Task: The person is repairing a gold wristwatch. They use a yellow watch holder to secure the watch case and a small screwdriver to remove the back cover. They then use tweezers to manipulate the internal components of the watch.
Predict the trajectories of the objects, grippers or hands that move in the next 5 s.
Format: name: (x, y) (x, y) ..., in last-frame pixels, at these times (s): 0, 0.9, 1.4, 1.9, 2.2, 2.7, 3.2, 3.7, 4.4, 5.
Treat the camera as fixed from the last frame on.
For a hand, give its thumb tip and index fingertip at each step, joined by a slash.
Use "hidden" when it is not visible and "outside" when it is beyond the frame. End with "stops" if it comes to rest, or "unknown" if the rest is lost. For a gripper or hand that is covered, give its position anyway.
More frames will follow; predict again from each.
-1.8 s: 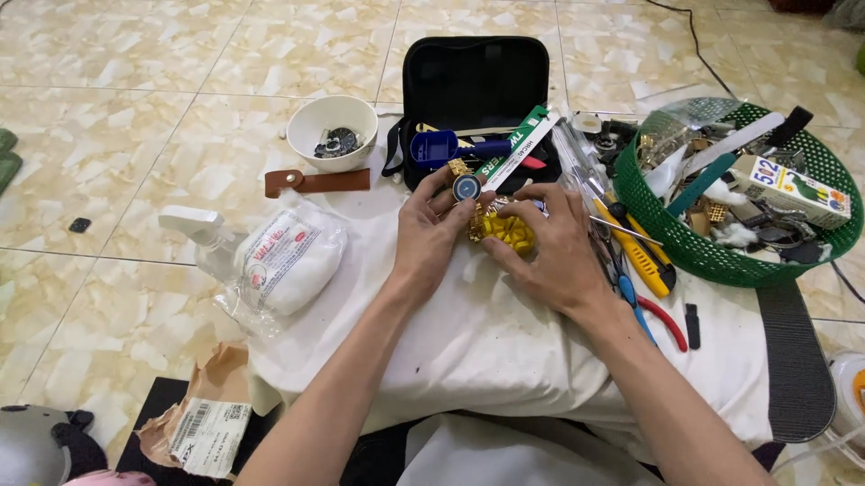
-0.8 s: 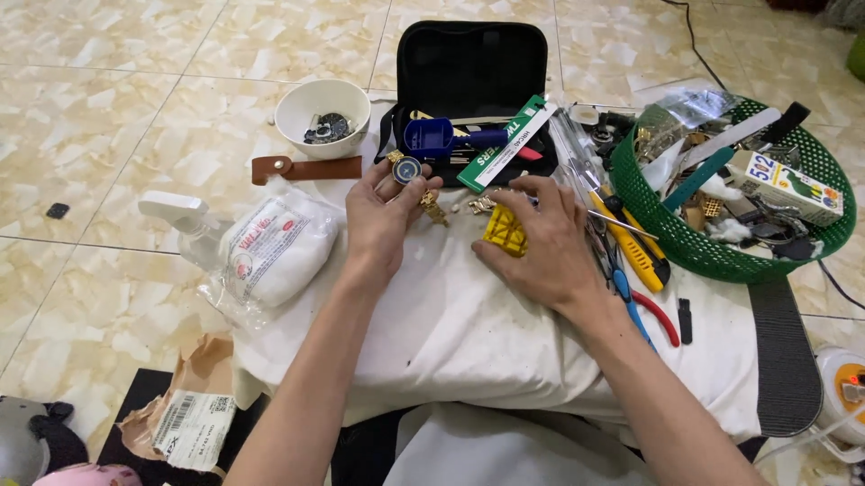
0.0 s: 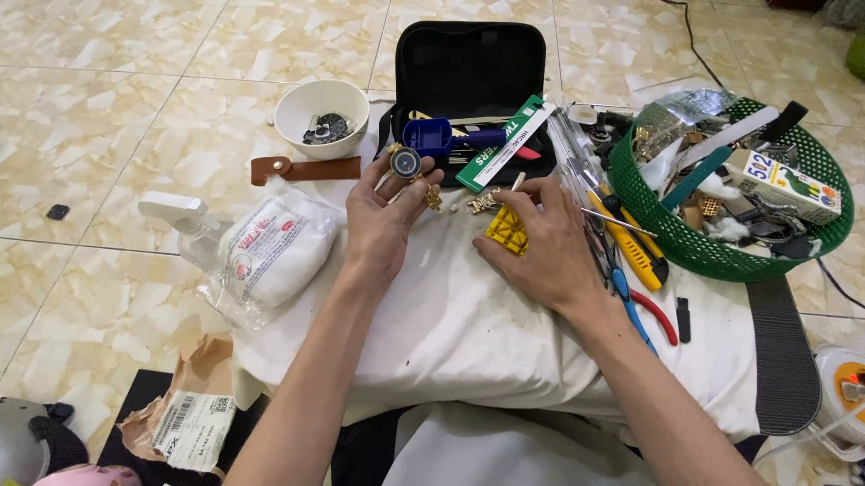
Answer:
gold wristwatch with dark dial: (404, 162) (379, 171) (401, 196) (405, 206) stops
yellow plastic watch holder: (508, 229) (534, 218) (576, 204) (589, 184) (581, 194) stops
gold link watch band piece: (482, 203) (482, 203) (482, 203) (493, 197) (488, 197) (488, 193) (471, 180) (468, 193) (453, 196) (455, 207)
metal tweezers: hidden hidden (524, 211) (524, 211) (523, 209) (545, 193) (523, 216) (517, 210) hidden hidden
left hand: (421, 188)/(397, 149) (407, 182)/(395, 156) (420, 183)/(410, 175) (504, 217)/(503, 185) (497, 210)/(490, 184) (490, 202)/(483, 186) (482, 187)/(475, 174) (478, 198)/(477, 186) (469, 202)/(459, 185) (490, 202)/(485, 188)
right hand: (483, 244)/(495, 199) (500, 235)/(510, 199) (541, 214)/(548, 189) (566, 196)/(569, 190) (525, 221)/(537, 206) (539, 196)/(544, 189) (533, 215)/(521, 194) (539, 223)/(526, 191) (520, 222)/(514, 185) (514, 209)/(504, 169)

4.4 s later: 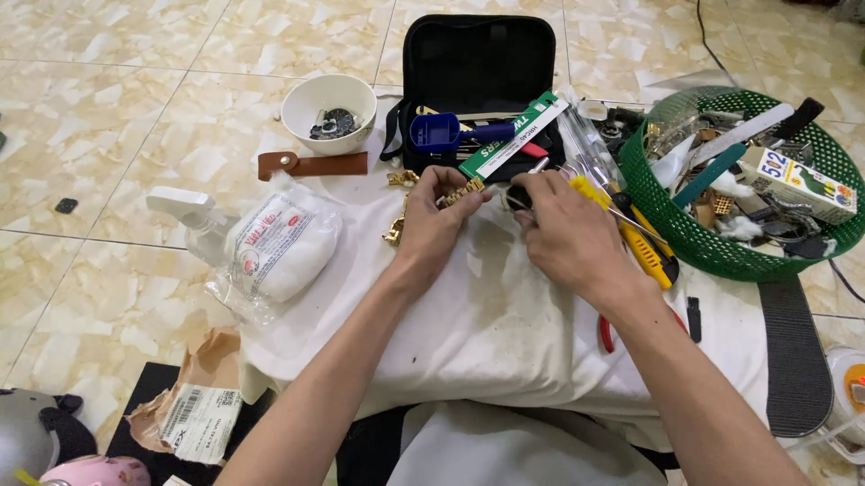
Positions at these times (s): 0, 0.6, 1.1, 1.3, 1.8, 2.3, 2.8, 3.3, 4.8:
yellow plastic watch holder: (589, 193) (589, 193) (589, 193) (589, 193) (579, 191) (570, 202) (591, 176) stops
gold link watch band piece: (459, 193) (462, 204) (461, 205) (462, 206) (460, 205) (468, 203) (476, 210) stops
metal tweezers: hidden hidden hidden hidden (534, 207) (567, 206) (599, 187) (572, 222) (565, 239)
left hand: (476, 199)/(465, 182) (497, 200)/(491, 185) (499, 200)/(492, 188) (502, 203)/(495, 191) (495, 200)/(490, 188) (495, 206)/(495, 189) (502, 213)/(510, 195) stops
right hand: (527, 220)/(521, 183) (521, 207)/(511, 167) (523, 207)/(509, 169) (522, 212)/(506, 172) (522, 208)/(508, 174) (581, 218)/(562, 201) (610, 208)/(599, 176) (567, 234)/(572, 205) (579, 254)/(586, 255)

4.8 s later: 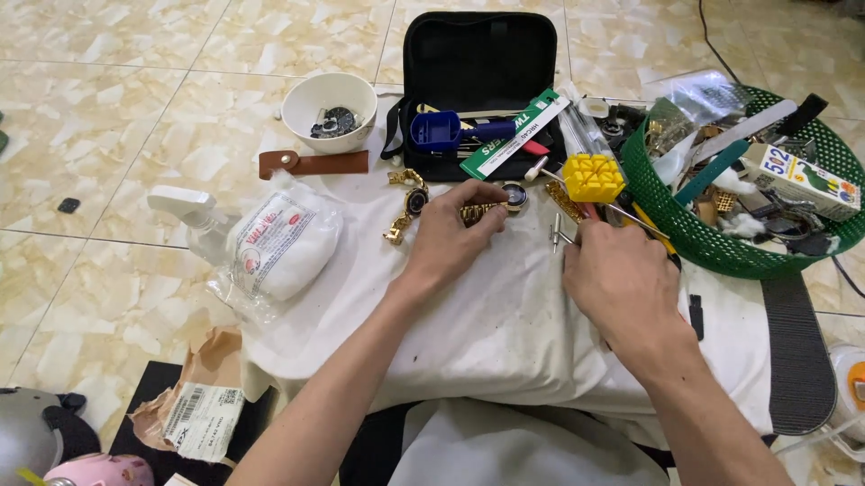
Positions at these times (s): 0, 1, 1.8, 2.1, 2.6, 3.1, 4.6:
gold link watch band piece: (477, 211) (473, 213) (470, 202) (479, 197) (477, 196) (478, 196) (492, 194)
metal tweezers: (566, 238) (547, 213) (526, 217) (527, 215) (526, 212) (527, 213) (534, 204)
left hand: (504, 214)/(509, 198) (505, 212)/(505, 198) (494, 194)/(496, 179) (486, 196)/(491, 180) (479, 218)/(492, 173) (483, 218)/(492, 171) (509, 203)/(523, 182)
right hand: (580, 253)/(588, 253) (549, 216)/(544, 212) (533, 226)/(526, 224) (535, 228)/(526, 225) (537, 225)/(527, 223) (536, 225)/(527, 226) (544, 214)/(537, 212)

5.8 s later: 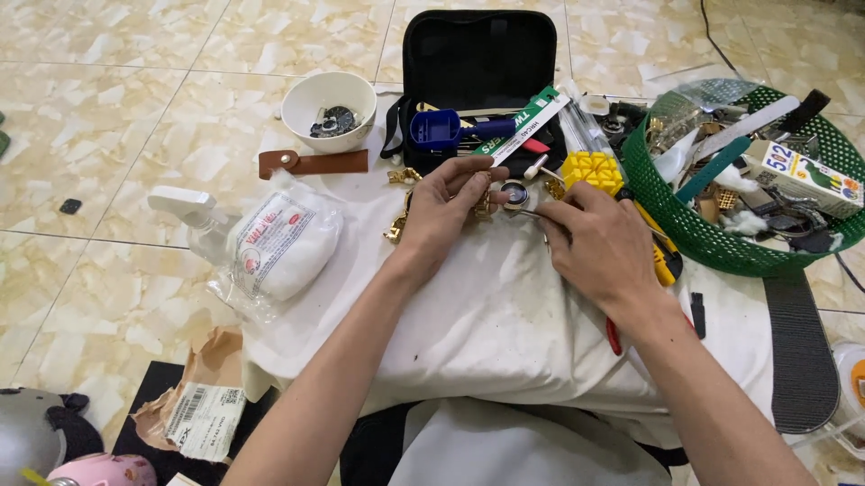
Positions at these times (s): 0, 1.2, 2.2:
left hand: (480, 178)/(490, 158) (477, 183)/(487, 154) (494, 195)/(500, 166)
right hand: (545, 217)/(539, 214) (546, 216)/(537, 214) (548, 202)/(541, 191)

